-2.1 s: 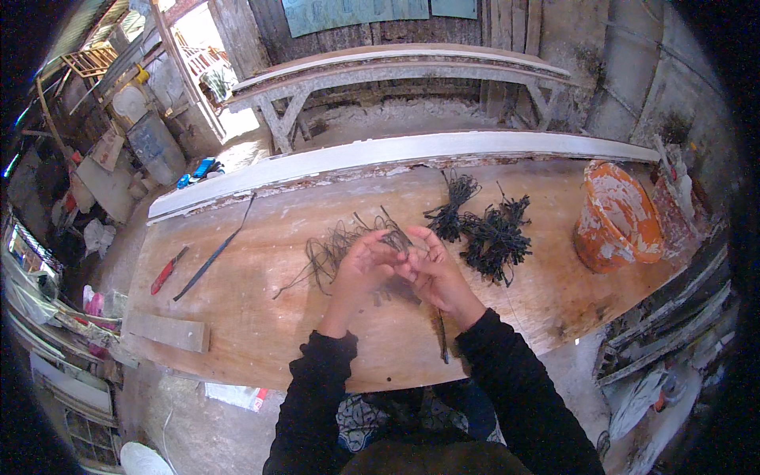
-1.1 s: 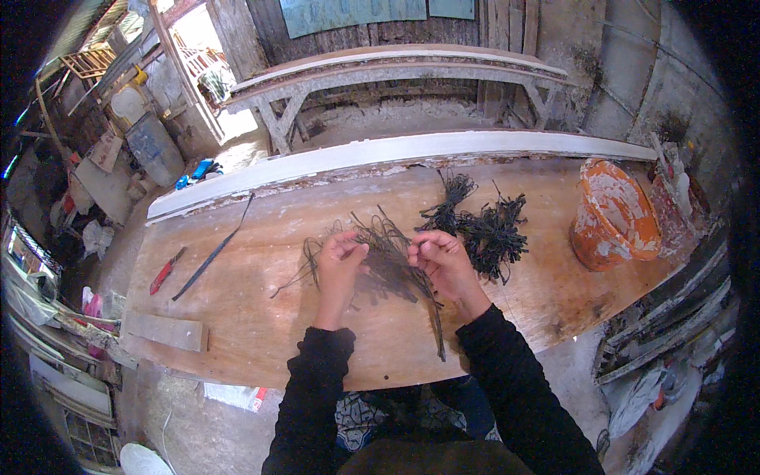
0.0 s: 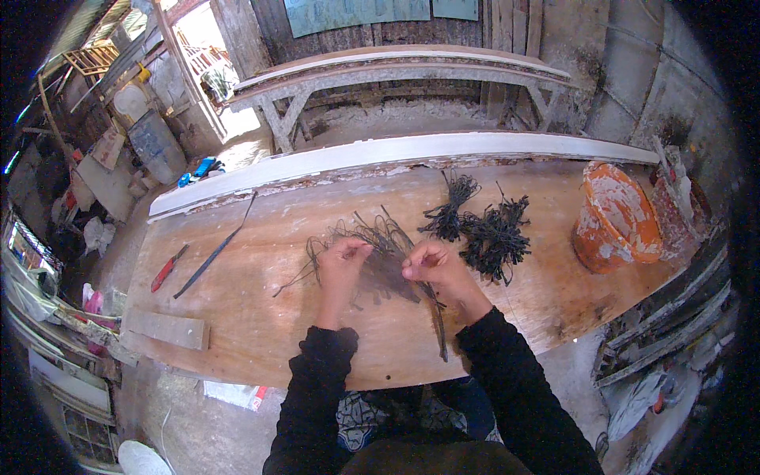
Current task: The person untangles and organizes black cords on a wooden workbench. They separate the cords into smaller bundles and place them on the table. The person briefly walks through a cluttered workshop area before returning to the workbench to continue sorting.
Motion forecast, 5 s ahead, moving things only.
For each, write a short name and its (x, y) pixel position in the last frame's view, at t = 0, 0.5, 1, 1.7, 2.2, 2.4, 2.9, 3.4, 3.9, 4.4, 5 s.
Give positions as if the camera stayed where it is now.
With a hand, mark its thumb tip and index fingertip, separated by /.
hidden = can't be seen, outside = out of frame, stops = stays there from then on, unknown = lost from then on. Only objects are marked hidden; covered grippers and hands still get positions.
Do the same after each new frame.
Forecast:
black cord: (387, 255) (393, 244) (380, 265) (383, 245) (392, 258) (430, 260) (364, 261) (403, 255) (409, 241) (359, 265) (437, 259)
left hand: (367, 249)/(366, 246) (361, 242)/(356, 243) (360, 246)/(362, 244) (353, 242)/(351, 241) (379, 254)/(381, 254) (414, 298)/(412, 299) (343, 240)/(341, 241) (387, 258)/(386, 259) (383, 249)/(382, 249) (346, 237)/(344, 241) (439, 295)/(441, 298)
right hand: (405, 272)/(410, 268) (425, 238)/(427, 232) (399, 292)/(394, 287) (417, 248)/(418, 241) (403, 269)/(404, 270) (436, 231)/(436, 222) (389, 290)/(386, 283) (411, 255)/(412, 252) (433, 230)/(432, 228) (381, 306)/(369, 296) (435, 230)/(435, 226)

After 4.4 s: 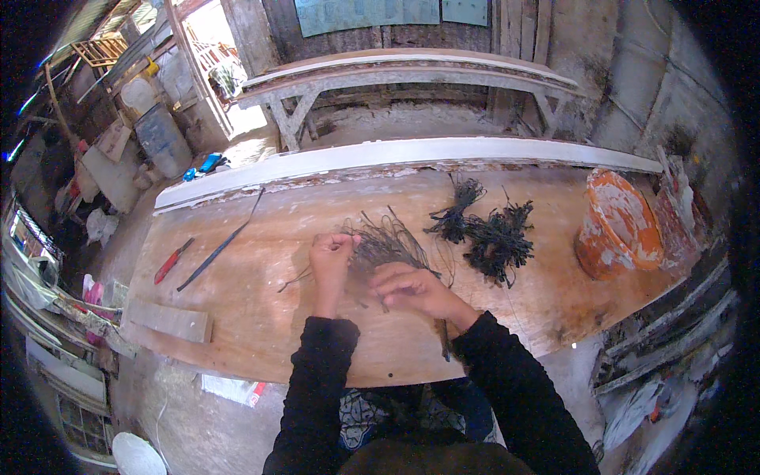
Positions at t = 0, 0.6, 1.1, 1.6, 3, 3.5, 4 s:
black cord: (366, 264) (442, 260) (369, 258) (416, 251) hidden hidden hidden
black cord: hidden hidden hidden hidden (420, 262) (414, 258) (406, 249)
left hand: (353, 236)/(350, 240) (444, 296)/(446, 298) (355, 239)/(355, 235) (405, 262)/(403, 259) (334, 236)/(330, 233) (384, 251)/(390, 236) (360, 241)/(360, 235)
right hand: (387, 305)/(374, 294) (441, 232)/(441, 228) (390, 286)/(386, 283) (430, 235)/(436, 236) (411, 261)/(419, 254) (411, 258)/(419, 256) (406, 258)/(407, 248)

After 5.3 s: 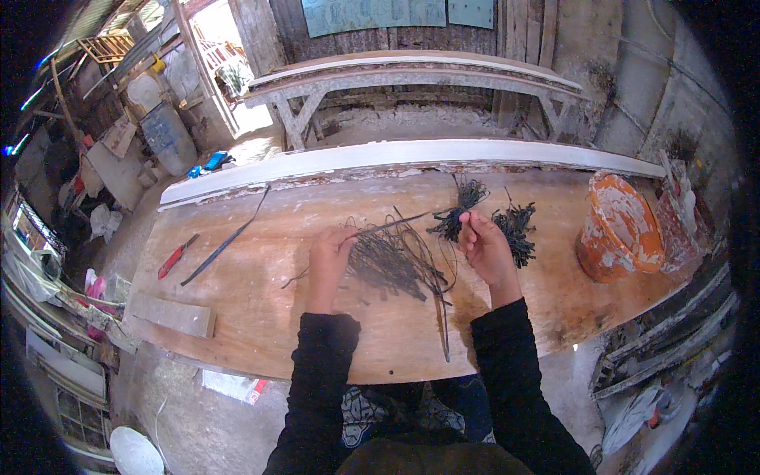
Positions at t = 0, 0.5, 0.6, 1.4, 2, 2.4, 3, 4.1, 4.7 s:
black cord: (410, 218) (414, 202) (419, 204) (388, 208) (398, 222) (397, 225) (411, 231) (387, 212) (365, 215)
left hand: (350, 239)/(351, 229) (336, 228)/(341, 220) (337, 230)/(341, 220) (391, 244)/(390, 246) (403, 260)/(404, 253) (405, 260)/(408, 254) (412, 269)/(410, 272) (388, 246)/(393, 245) (396, 247)/(397, 246)
right hand: (475, 212)/(464, 220) (498, 209)/(488, 186) (505, 207)/(495, 185) (417, 247)/(415, 245) (410, 253)/(410, 248) (410, 251)/(412, 248) (421, 239)/(410, 239) (405, 267)/(399, 255) (414, 250)/(412, 245)

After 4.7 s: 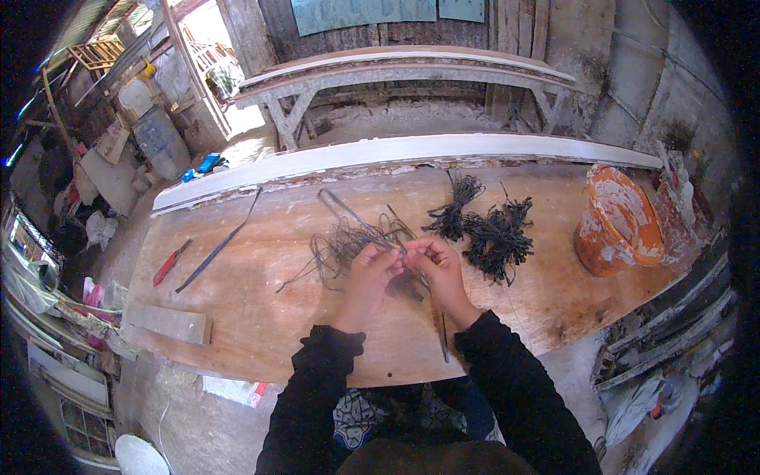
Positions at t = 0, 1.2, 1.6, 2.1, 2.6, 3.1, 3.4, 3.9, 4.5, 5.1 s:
black cord: (360, 220) (391, 210) (421, 216) (410, 256) (401, 253) (400, 253) (404, 251) (407, 257) (397, 259) (423, 238)
right hand: (411, 253)/(408, 249) (409, 257)/(406, 252) (419, 266)/(411, 259) (412, 252)/(413, 254) (409, 261)/(405, 250) (406, 259)/(407, 254) (410, 255)/(404, 254) (411, 260)/(413, 257) (402, 262)/(412, 262) (412, 248)/(414, 233)

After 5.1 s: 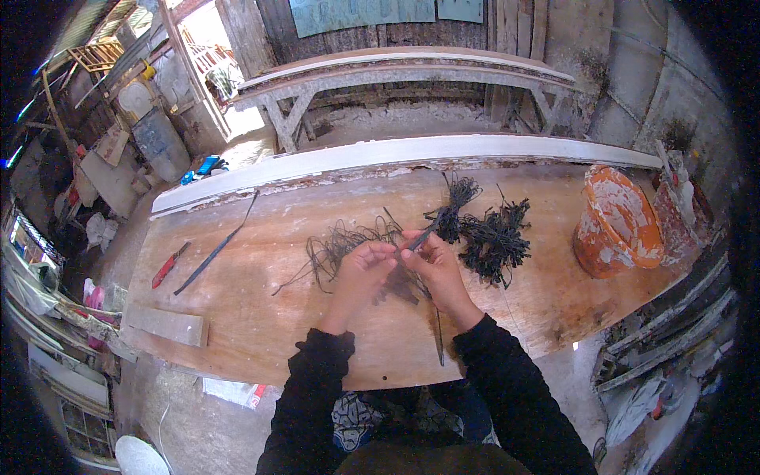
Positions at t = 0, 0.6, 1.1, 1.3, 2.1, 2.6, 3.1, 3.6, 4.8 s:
black cord: (417, 241) (389, 236) (415, 249) (424, 233) (395, 256) (399, 236) (375, 264) (422, 255) (427, 258)
left hand: (395, 261)/(392, 248) (354, 245)/(352, 241) (391, 262)/(388, 264) (405, 258)/(398, 257) (374, 248)/(371, 247) (370, 244)/(365, 242) (355, 241)/(357, 241) (405, 289)/(403, 288) (412, 294)/(407, 292)
right hand: (405, 252)/(407, 236) (426, 243)/(419, 235) (425, 243)/(425, 233) (442, 217)/(443, 214) (409, 266)/(421, 267) (432, 237)/(434, 233) (400, 294)/(390, 287) (432, 233)/(432, 224) (433, 232)/(436, 228)

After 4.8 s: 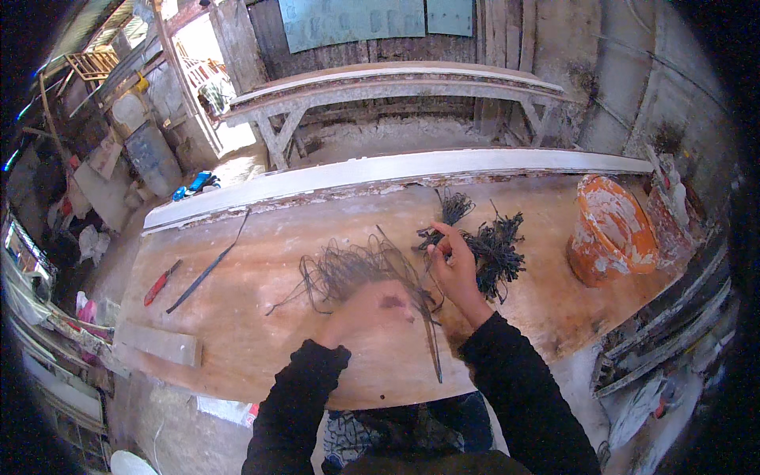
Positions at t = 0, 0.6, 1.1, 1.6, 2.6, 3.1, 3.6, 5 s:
black cord: (424, 275) (366, 287) (401, 273) (398, 256) (436, 282) (373, 273) (395, 271) (366, 282)
left hand: (410, 311)/(405, 310) (354, 258)/(353, 257) (384, 275)/(383, 271) (368, 267)/(366, 263) (425, 322)/(424, 320) (350, 252)/(349, 249) (378, 267)/(376, 265) (343, 248)/(344, 252)
right hand: (430, 249)/(433, 245) (390, 327)/(382, 324) (416, 274)/(419, 270) (431, 252)/(431, 249) (440, 247)/(436, 238) (400, 302)/(395, 294) (413, 277)/(419, 278) (389, 317)/(394, 316)

